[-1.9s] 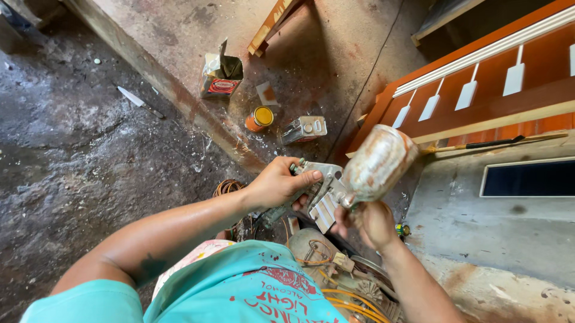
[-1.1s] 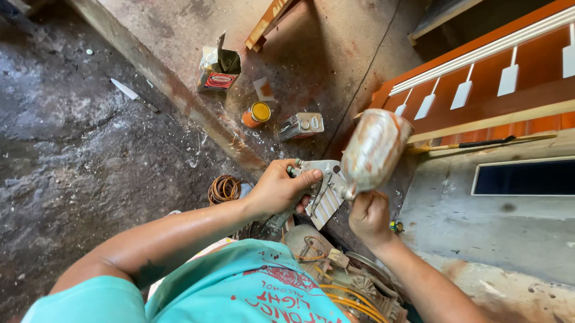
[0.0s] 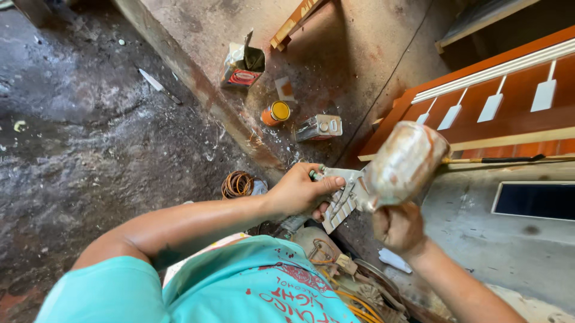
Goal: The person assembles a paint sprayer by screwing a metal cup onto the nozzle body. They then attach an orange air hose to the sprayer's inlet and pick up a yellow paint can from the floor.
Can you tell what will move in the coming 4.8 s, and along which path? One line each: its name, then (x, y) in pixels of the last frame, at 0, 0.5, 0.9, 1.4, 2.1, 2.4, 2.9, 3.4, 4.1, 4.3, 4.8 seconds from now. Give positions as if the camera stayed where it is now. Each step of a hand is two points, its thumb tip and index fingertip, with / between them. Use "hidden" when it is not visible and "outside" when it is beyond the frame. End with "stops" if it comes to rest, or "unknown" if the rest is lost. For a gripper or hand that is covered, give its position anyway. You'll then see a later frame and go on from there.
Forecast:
metal paint spray gun with cup: (364, 184) (356, 168) (360, 179) (356, 186) (358, 197) (354, 188) (361, 199) (372, 205) (365, 201) (366, 206) (369, 203)
left hand: (341, 181)/(337, 192) (333, 168)/(331, 182) (339, 178)/(339, 193) (331, 179)/(326, 185) (333, 192)/(324, 194) (329, 182)/(326, 192) (333, 194)/(331, 203) (339, 200)/(333, 202) (337, 199)/(335, 219) (339, 204)/(337, 223) (333, 197)/(328, 196)
right hand: (376, 208)/(376, 204) (375, 197)/(375, 192) (381, 201)/(380, 195) (368, 196)/(352, 198) (358, 209)/(359, 227) (386, 210)/(379, 189) (368, 232)/(375, 214) (372, 221)/(375, 230) (390, 240)/(388, 221) (376, 243)/(385, 224) (373, 213)/(371, 233)

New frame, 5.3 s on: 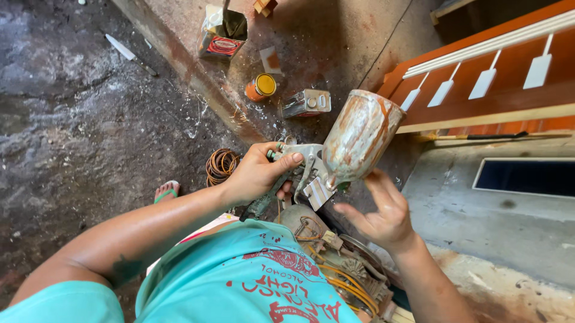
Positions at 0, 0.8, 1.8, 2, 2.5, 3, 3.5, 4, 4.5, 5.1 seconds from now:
metal paint spray gun with cup: (325, 161) (319, 166) (320, 170) (326, 171) (319, 167) (320, 179) (324, 183) (319, 174) (321, 186) (295, 178)
left hand: (298, 157)/(299, 166) (292, 160)/(292, 169) (298, 164)/(296, 172) (301, 165)/(302, 172) (298, 164)/(298, 173) (296, 172)/(295, 176) (302, 175)/(299, 185) (297, 167)/(298, 176) (298, 177)/(294, 184) (276, 175)/(282, 169)
right hand: (340, 201)/(357, 174) (326, 206)/(349, 177) (336, 184)/(317, 196) (375, 200)/(357, 171) (331, 205)/(351, 180) (329, 205)/(326, 192) (339, 201)/(328, 195) (329, 209)/(342, 186) (328, 206)/(318, 190) (272, 212)/(312, 195)

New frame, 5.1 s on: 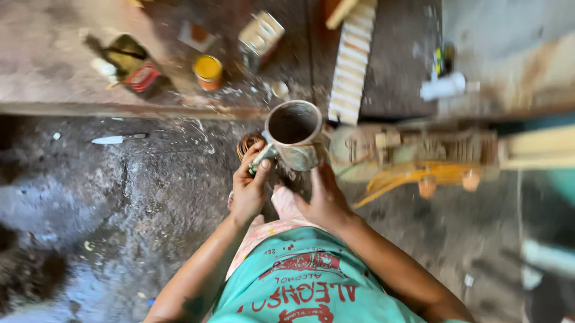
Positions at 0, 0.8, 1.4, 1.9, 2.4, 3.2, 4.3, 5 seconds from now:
metal paint spray gun with cup: (287, 148) (453, 213) (420, 207) (323, 198) (325, 187) (333, 149) (253, 159) (267, 112)
coiled orange air hose: (249, 145) (249, 145) (249, 145) (249, 145) (251, 154) (250, 175) (255, 195) (273, 157)
left hand: (267, 163)/(270, 151) (407, 193)/(407, 186) (297, 180)/(293, 182) (275, 156)/(269, 156) (247, 149)/(248, 155) (151, 258)/(159, 248) (223, 255)/(225, 254) (307, 197)/(295, 177)
right hand: (294, 191)/(314, 150) (427, 229)/(446, 222) (413, 229)/(419, 211) (319, 217)/(318, 210) (323, 208)/(322, 199) (343, 180)/(337, 163) (264, 183)/(254, 170) (297, 160)/(271, 144)

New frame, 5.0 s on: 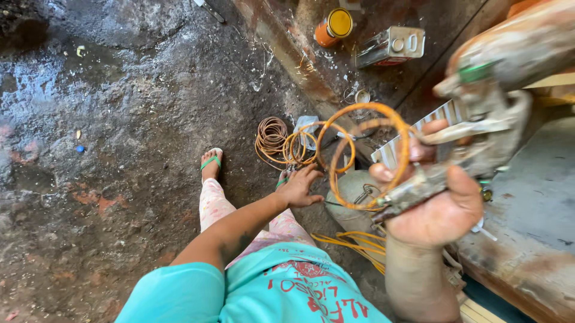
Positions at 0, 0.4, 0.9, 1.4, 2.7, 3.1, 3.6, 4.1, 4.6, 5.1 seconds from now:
metal paint spray gun with cup: (490, 112) outside hidden (427, 27) (501, 0) (510, 9) (521, 20) outside outside outside
coiled orange air hose: (314, 146) (282, 105) (256, 86) (234, 100) (298, 2) outside outside outside outside outside
left hand: (319, 203)/(323, 179) (272, 135)/(273, 114) (209, 75)/(215, 54) (100, 36)/(99, 39) (370, 27)/(366, 17) (400, 23)/(397, 15) (405, 8)/outside outside (480, 6)/outside (499, 44)/(508, 13)
right hand: (457, 177)/(443, 141) (550, 175)/outside unknown

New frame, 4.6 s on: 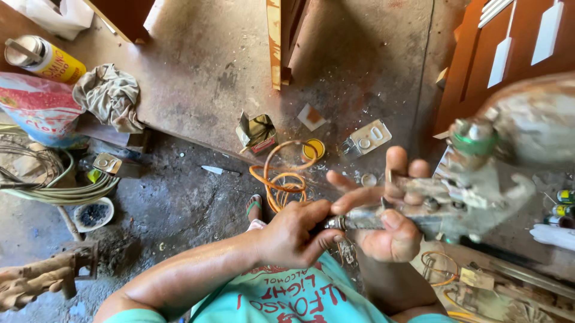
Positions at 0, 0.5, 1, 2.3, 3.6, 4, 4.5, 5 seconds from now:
metal paint spray gun with cup: (481, 175) (531, 204) (493, 217) (336, 207) (331, 155) (323, 146) stops
coiled orange air hose: (283, 175) (278, 187) (277, 198) (313, 238) (316, 228) stops
small orange paint can with yellow lid: (312, 151) (312, 151) (312, 151) (316, 158) (305, 161) stops
small round whitish lid: (368, 180) (368, 180) (368, 180) (368, 180) (368, 180) (368, 183) (321, 170) (309, 148)
left hand: (341, 238)/(339, 220) (372, 245)/(364, 227) (373, 249)/(374, 219) (317, 167)/(321, 144) (304, 172)/(313, 149) (303, 173)/(309, 150) (307, 172)/(296, 146) (316, 167)/(305, 142)
right hand: (390, 218)/(422, 163) (425, 226)/(463, 177) (412, 240)/(431, 196) (328, 217)/(328, 210) (319, 158)/(328, 140) (356, 177)/(373, 168) (321, 165)/(322, 158) (313, 148)/(308, 140)

